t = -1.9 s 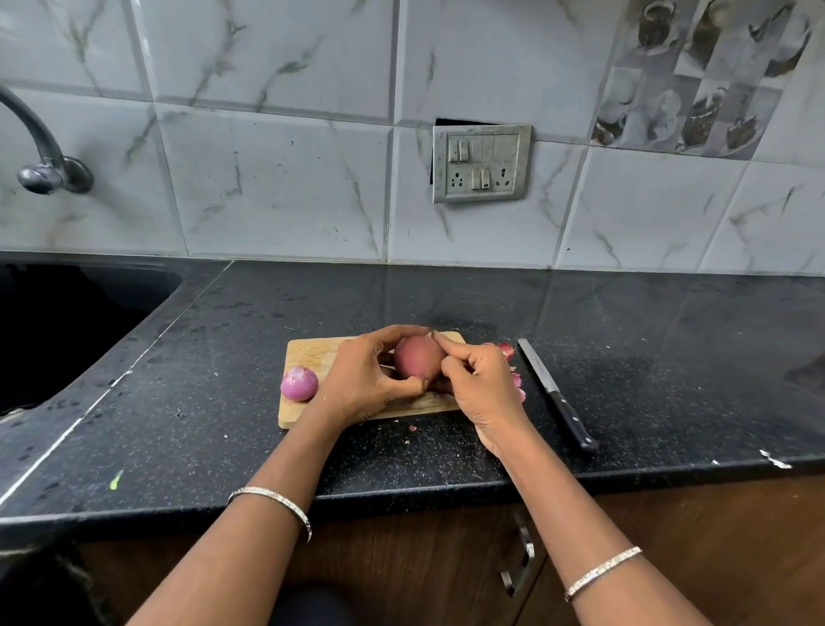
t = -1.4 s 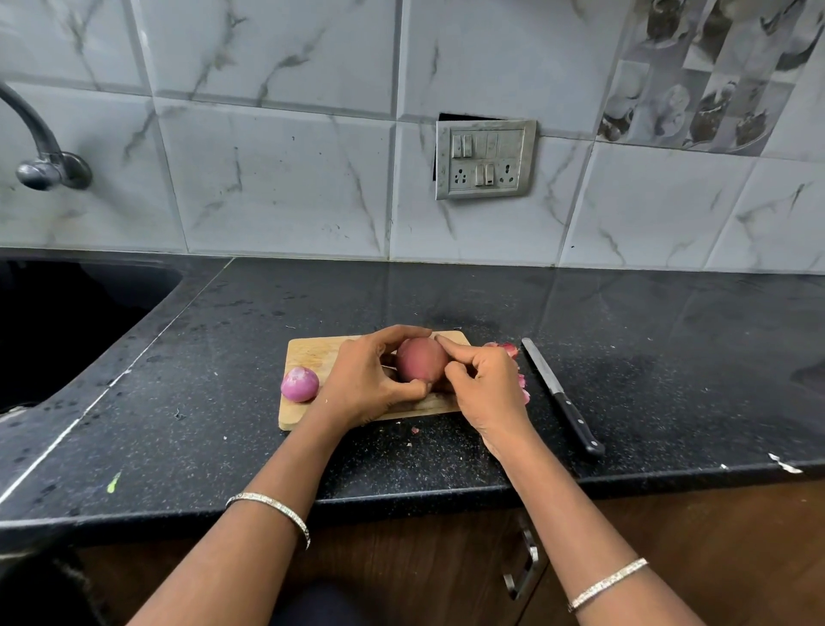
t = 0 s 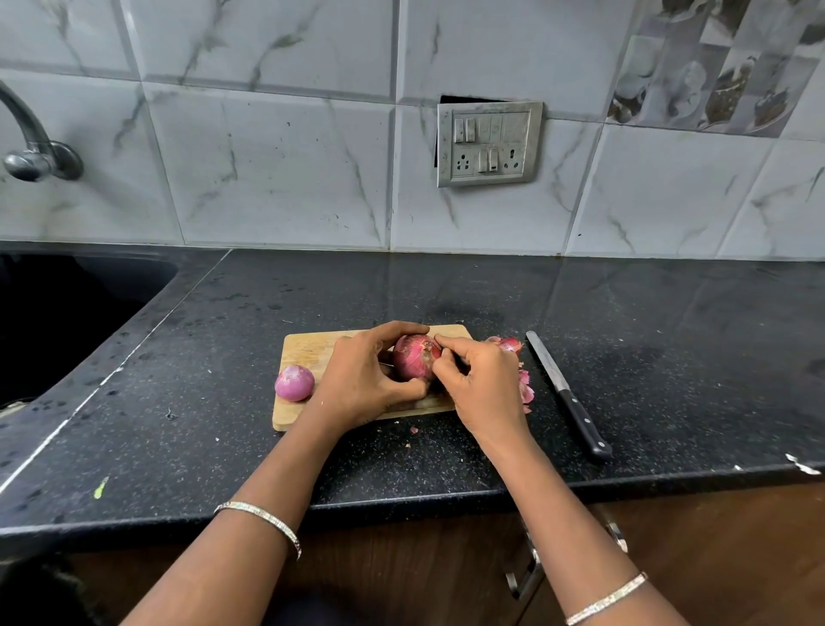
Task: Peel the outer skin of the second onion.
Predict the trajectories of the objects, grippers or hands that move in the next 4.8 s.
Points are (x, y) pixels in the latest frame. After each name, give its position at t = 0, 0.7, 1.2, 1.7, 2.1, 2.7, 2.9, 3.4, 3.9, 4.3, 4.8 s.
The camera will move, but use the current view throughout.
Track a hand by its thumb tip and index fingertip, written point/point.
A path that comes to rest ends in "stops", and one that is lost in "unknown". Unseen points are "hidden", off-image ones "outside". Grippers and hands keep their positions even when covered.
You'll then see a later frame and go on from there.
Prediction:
left hand: (423, 383)/(429, 333) (419, 385)/(429, 334) (434, 381)/(418, 339) (421, 383)/(433, 337) (422, 383)/(422, 335) (422, 366)/(419, 330) (421, 367)/(420, 329) (422, 364)/(423, 329) (428, 386)/(419, 339) (444, 376)/(419, 335) (431, 381)/(418, 334)
right hand: (446, 353)/(437, 335) (443, 346)/(437, 345) (467, 340)/(463, 341) (494, 344)/(487, 336) (428, 364)/(422, 341) (425, 356)/(428, 341) (424, 359)/(429, 349) (422, 359)/(435, 358) (456, 342)/(460, 330) (461, 330)/(455, 329) (487, 333)/(482, 332)

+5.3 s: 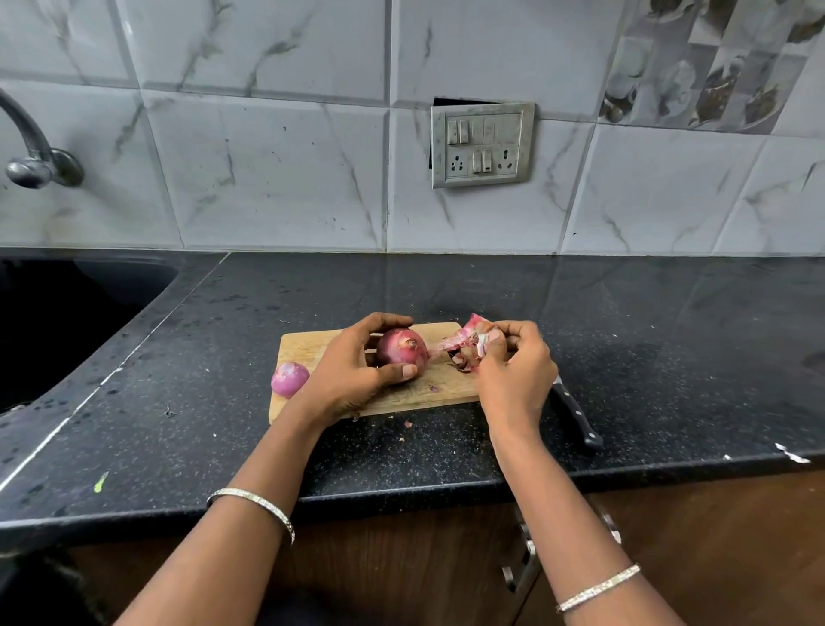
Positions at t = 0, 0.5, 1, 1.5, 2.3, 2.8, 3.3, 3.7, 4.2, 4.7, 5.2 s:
large red onion: (402, 351) (403, 353) (401, 347) (392, 336) (397, 342) (390, 343) (398, 347) (402, 346) (402, 347) (394, 339) (389, 340)
pink onion skin: (468, 337) (477, 341) (483, 341) (497, 340) hidden hidden hidden hidden hidden hidden hidden
left hand: (419, 373)/(412, 325) (429, 379)/(411, 328) (414, 368)/(408, 323) (389, 325)/(400, 320) (397, 332)/(407, 317) (380, 328)/(395, 323) (401, 340)/(416, 321) (413, 353)/(420, 318) (405, 366)/(416, 328) (388, 346)/(402, 320) (376, 322)/(400, 327)
right hand: (502, 333)/(497, 330) (518, 335)/(512, 329) (527, 335)/(520, 328) (530, 342)/(527, 332) (426, 338)/(425, 346) (452, 341)/(445, 328) (420, 335)/(423, 326) (430, 338)/(427, 330) (449, 334)/(446, 337) (460, 333)/(461, 341) (421, 344)/(426, 312)

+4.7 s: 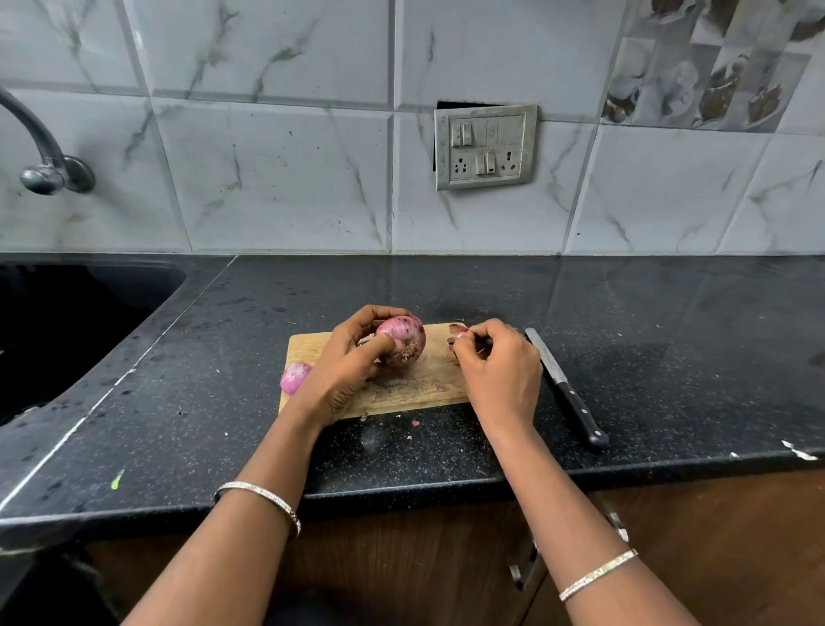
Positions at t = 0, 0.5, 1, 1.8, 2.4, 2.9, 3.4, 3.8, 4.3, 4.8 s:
left hand: (395, 346)/(408, 320) (383, 323)/(406, 328) (388, 322)/(414, 324) (396, 335)/(410, 314) (396, 340)/(404, 313) (411, 342)/(415, 320) (404, 331)/(416, 320) (399, 326)/(412, 322) (406, 328)/(412, 322) (408, 329)/(410, 326)
right hand: (466, 333)/(466, 341) (427, 344)/(431, 312) (402, 371)/(426, 338) (420, 363)/(426, 347) (448, 343)/(455, 333) (404, 359)/(420, 329) (423, 354)/(424, 343) (439, 347)/(438, 344) (416, 353)/(424, 342) (429, 351)/(433, 344)

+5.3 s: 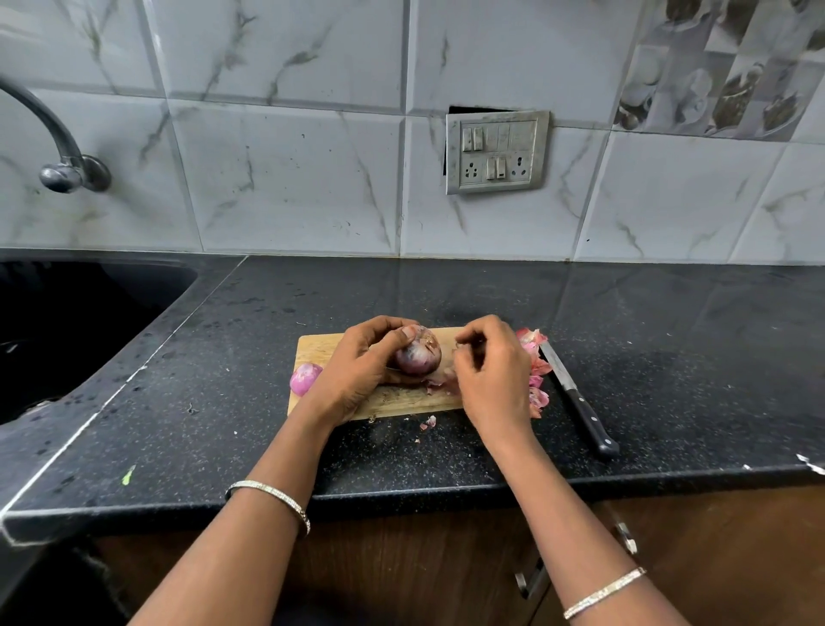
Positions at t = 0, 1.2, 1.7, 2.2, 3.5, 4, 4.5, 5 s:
left hand: (411, 331)/(419, 331) (406, 333)/(422, 327) (406, 333)/(423, 335) (404, 328)/(426, 332) (436, 358)/(429, 311) (419, 357)/(420, 331) (413, 350)/(425, 332) (414, 350)/(424, 341)
right hand: (463, 344)/(461, 339) (462, 349)/(455, 324) (432, 345)/(433, 345) (446, 344)/(435, 333) (440, 348)/(435, 337) (449, 344)/(444, 340) (436, 348)/(435, 339) (444, 358)/(435, 351)

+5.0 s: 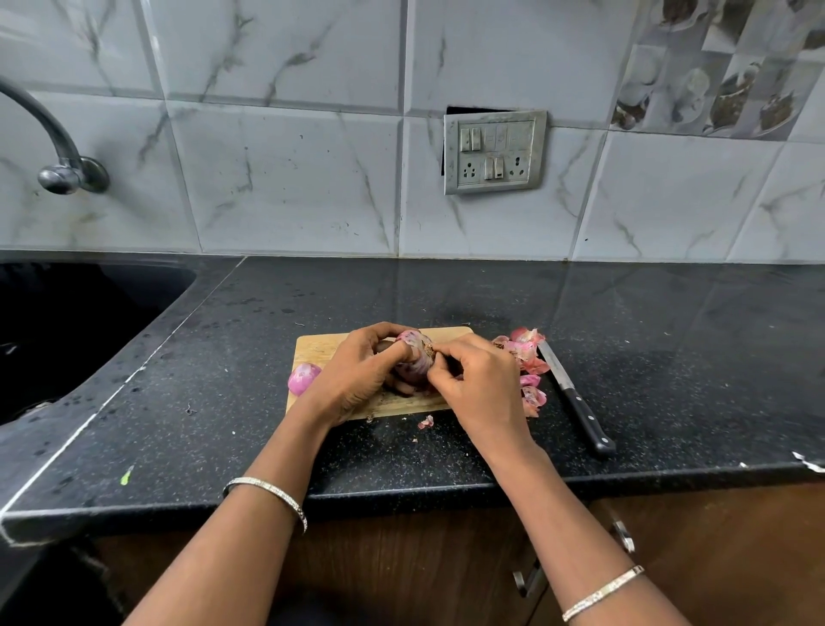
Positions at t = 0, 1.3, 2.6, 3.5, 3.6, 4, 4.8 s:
large red onion: (412, 355) (413, 354) (428, 343) (414, 350) stops
left hand: (412, 350)/(421, 340) (409, 349)/(427, 333) (434, 373)/(431, 319) (427, 382)/(426, 325) (428, 383)/(425, 325) (427, 383)/(424, 327) (425, 386)/(417, 329)
right hand: (441, 358)/(433, 351) (428, 357)/(432, 348) (441, 337)/(437, 316) (435, 352)/(433, 324) stops

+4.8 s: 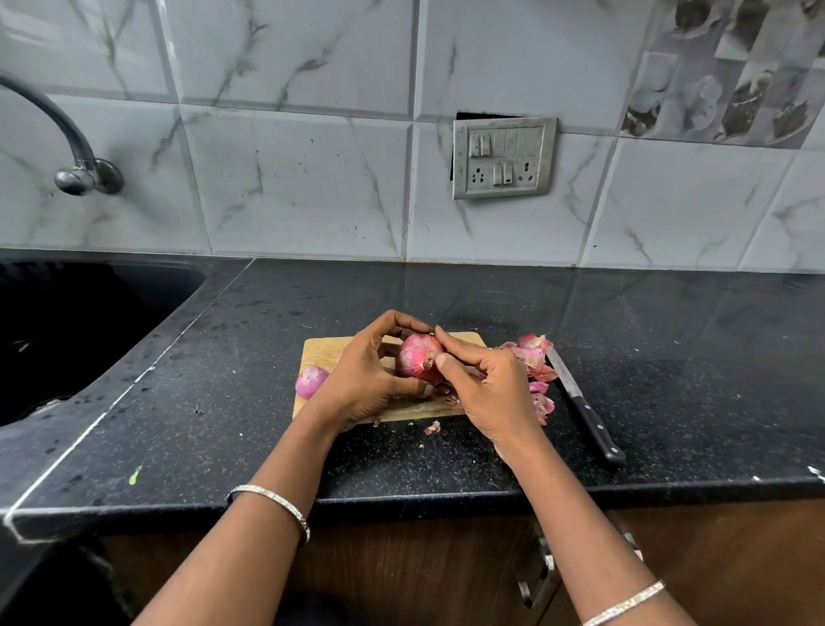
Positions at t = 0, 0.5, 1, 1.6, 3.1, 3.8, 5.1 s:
left hand: (432, 392)/(425, 334) (434, 395)/(419, 338) (435, 398)/(415, 342) (431, 391)/(417, 334) (432, 369)/(414, 326) (438, 376)/(429, 328) (434, 381)/(420, 336)
right hand: (441, 356)/(438, 330) (448, 360)/(438, 333) (450, 364)/(436, 334) (446, 363)/(437, 339) (474, 362)/(461, 340) (439, 353)/(444, 338) (443, 358)/(438, 367)

